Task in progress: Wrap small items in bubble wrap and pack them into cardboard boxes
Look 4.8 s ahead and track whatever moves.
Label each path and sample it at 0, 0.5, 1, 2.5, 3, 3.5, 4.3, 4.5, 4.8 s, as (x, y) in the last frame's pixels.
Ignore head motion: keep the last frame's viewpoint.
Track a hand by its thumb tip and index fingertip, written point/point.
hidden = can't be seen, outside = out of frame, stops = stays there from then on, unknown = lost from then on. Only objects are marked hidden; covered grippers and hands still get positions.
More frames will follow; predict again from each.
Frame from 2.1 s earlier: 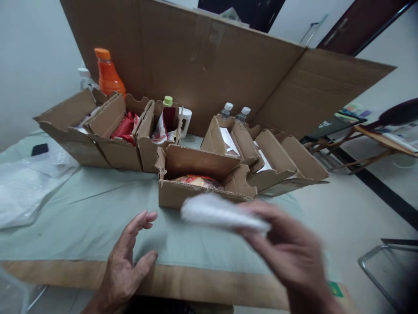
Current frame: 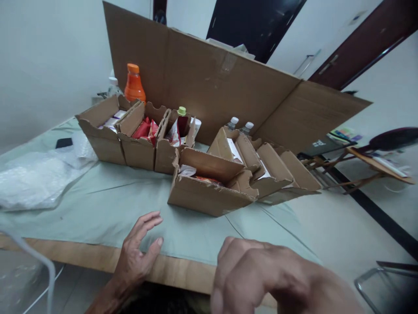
bubble wrap piece: (187, 171) (187, 171) (185, 186) (173, 189) (176, 169) (173, 173) (213, 170) (214, 169) (210, 160)
cardboard box with rice crackers: (209, 186) (209, 186) (208, 204) (190, 221) (204, 196) (201, 197) (222, 194) (219, 185) (211, 173)
left hand: (157, 236)/(162, 223) (164, 211)/(155, 187) (168, 225)/(160, 200) (161, 223)/(150, 207) (162, 221)/(148, 213) (160, 214)/(149, 199) (198, 203)/(193, 186) (196, 211)/(189, 187) (195, 195)/(188, 177)

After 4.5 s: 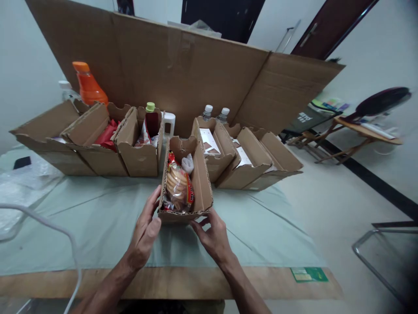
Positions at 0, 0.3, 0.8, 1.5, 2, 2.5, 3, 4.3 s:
bubble wrap piece: (187, 163) (184, 154) (184, 135) stops
cardboard box with rice crackers: (185, 181) (180, 170) (179, 154) (180, 128) stops
cardboard box with white and maroon pouch: (142, 143) (142, 143) (142, 143) (142, 143) (142, 143) (135, 176) (156, 227) (177, 180)
left hand: (161, 215)/(159, 188) (167, 195)/(160, 177) (171, 189)/(160, 172) (171, 182)/(161, 165) (146, 221)/(150, 205) (97, 231)/(97, 215) (117, 242)/(118, 226) (105, 239)/(114, 226)
right hand: (193, 220)/(196, 212) (190, 201)/(191, 197) (197, 187)/(194, 181) (212, 167)/(211, 163) (153, 159)/(151, 137) (155, 205)/(150, 207) (192, 273)/(199, 227) (28, 180)/(31, 179)

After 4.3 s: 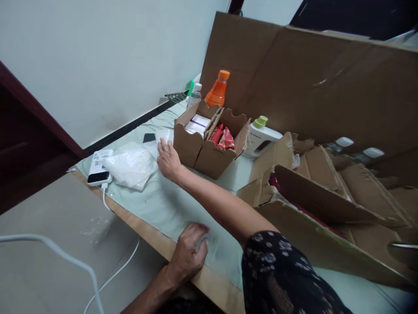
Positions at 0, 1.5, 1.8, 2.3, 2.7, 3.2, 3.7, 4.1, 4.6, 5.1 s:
bubble wrap piece: (164, 140) outside outside (253, 308) (251, 303) (266, 304) (263, 308) (260, 308) (239, 277) (239, 270)
left hand: (204, 240)/(214, 233) outside/(271, 282) outside/(264, 301) (240, 293)/(219, 263) (239, 307)/(215, 262) (229, 290)/(219, 239) (230, 273)/(228, 246) (227, 264)/(222, 258) outside/(246, 296) (224, 301)/(225, 278)
right hand: (161, 160)/(159, 158) outside outside outside/(284, 301) outside outside outside outside (263, 311)/(251, 281) outside/(280, 298)

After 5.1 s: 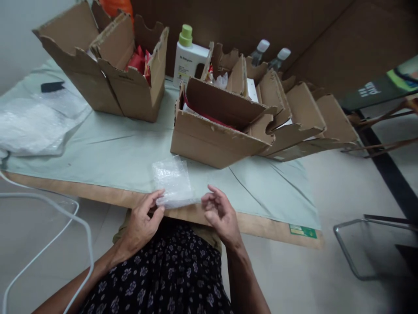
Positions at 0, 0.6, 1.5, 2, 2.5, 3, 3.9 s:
bubble wrap piece: (174, 182) (175, 185) (180, 187) (177, 195) (195, 190) (198, 200) (210, 107)
left hand: (161, 205)/(164, 192) (168, 202)/(171, 191) (168, 183)/(167, 175) (168, 193)/(166, 169) (182, 200)/(179, 172) (181, 204)/(198, 197) (179, 180)/(185, 174)
right hand: (199, 209)/(202, 187) (184, 194)/(184, 179) (184, 188)/(189, 173) (182, 203)/(185, 191) (200, 189)/(202, 184) (204, 213)/(199, 178) (228, 103)/(223, 99)

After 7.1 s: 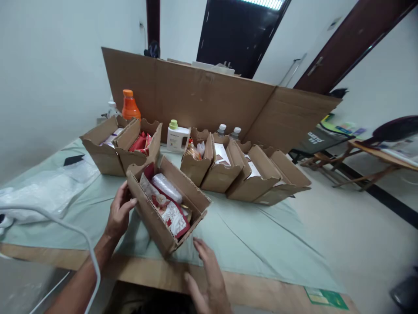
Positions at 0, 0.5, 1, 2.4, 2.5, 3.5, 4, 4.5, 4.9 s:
cardboard box with white and maroon pouch: (167, 205) (181, 191) (173, 187) (171, 144) stops
bubble wrap piece: (167, 188) (181, 178) (180, 177) (180, 144) stops
cardboard box with red snack bags: (139, 146) (139, 146) (139, 146) (139, 146) (139, 146) (159, 217) (181, 189) (188, 180) (188, 180)
right hand: (191, 269)/(197, 237) (187, 227)/(188, 209) (176, 233)/(183, 210) (171, 207)/(164, 200) (168, 199)/(161, 190) (215, 214)/(212, 194) (202, 211)/(204, 202) (202, 235)/(198, 229) (158, 218)/(152, 216)

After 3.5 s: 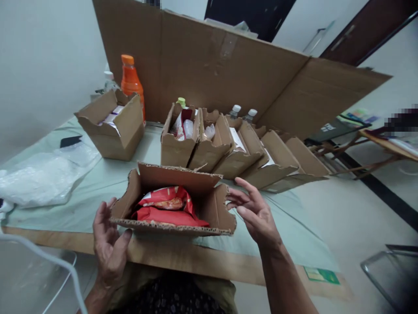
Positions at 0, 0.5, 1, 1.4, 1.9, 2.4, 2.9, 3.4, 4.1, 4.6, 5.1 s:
cardboard box with red snack bags: (171, 206) (194, 177) (203, 169) stops
bubble wrap piece: hidden hidden hidden hidden (79, 146) (80, 148) (123, 195) (199, 224) (200, 218) (200, 218) (186, 250)
left hand: (127, 222)/(104, 202) (168, 192)/(160, 175) (157, 210)/(159, 200) (134, 209)/(138, 200) (129, 211)/(135, 202) (128, 212)/(135, 203) (90, 204)/(123, 194) (167, 221)/(161, 219) (179, 195)/(169, 175) (175, 210)/(171, 208) (172, 209)/(176, 207)
right hand: (236, 207)/(230, 184) (216, 201)/(218, 191) (213, 222)/(208, 216) (170, 207)/(163, 205) (79, 173)/(73, 166) (75, 175)/(70, 165) (155, 200)/(145, 199) (234, 220)/(228, 227) (221, 204)/(222, 195) (221, 218)/(221, 214) (200, 277)/(196, 253)

